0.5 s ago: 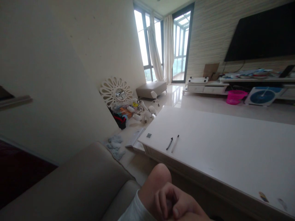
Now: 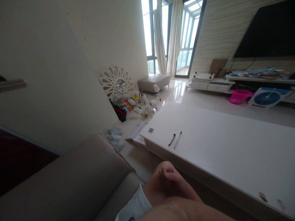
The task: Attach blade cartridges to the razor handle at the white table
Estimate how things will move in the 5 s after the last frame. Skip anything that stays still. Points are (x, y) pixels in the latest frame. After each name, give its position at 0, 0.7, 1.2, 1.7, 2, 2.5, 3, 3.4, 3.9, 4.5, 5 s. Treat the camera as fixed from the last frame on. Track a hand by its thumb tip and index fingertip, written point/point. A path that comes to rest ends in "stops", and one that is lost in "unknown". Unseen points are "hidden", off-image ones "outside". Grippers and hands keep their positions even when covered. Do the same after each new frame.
small razor blade cartridge pack: (151, 130) (151, 130) (151, 130) (156, 131) (162, 135) (159, 131) (158, 130) (160, 131) (160, 133) (160, 135) (162, 137)
right hand: (165, 174)/(167, 179) (169, 149)/(169, 150) (155, 136)/(156, 132) (157, 134)/(156, 130) (164, 139)/(164, 133) (162, 136)/(161, 130) (159, 136)/(160, 127) (161, 137)/(161, 129) (160, 139)/(162, 131) stops

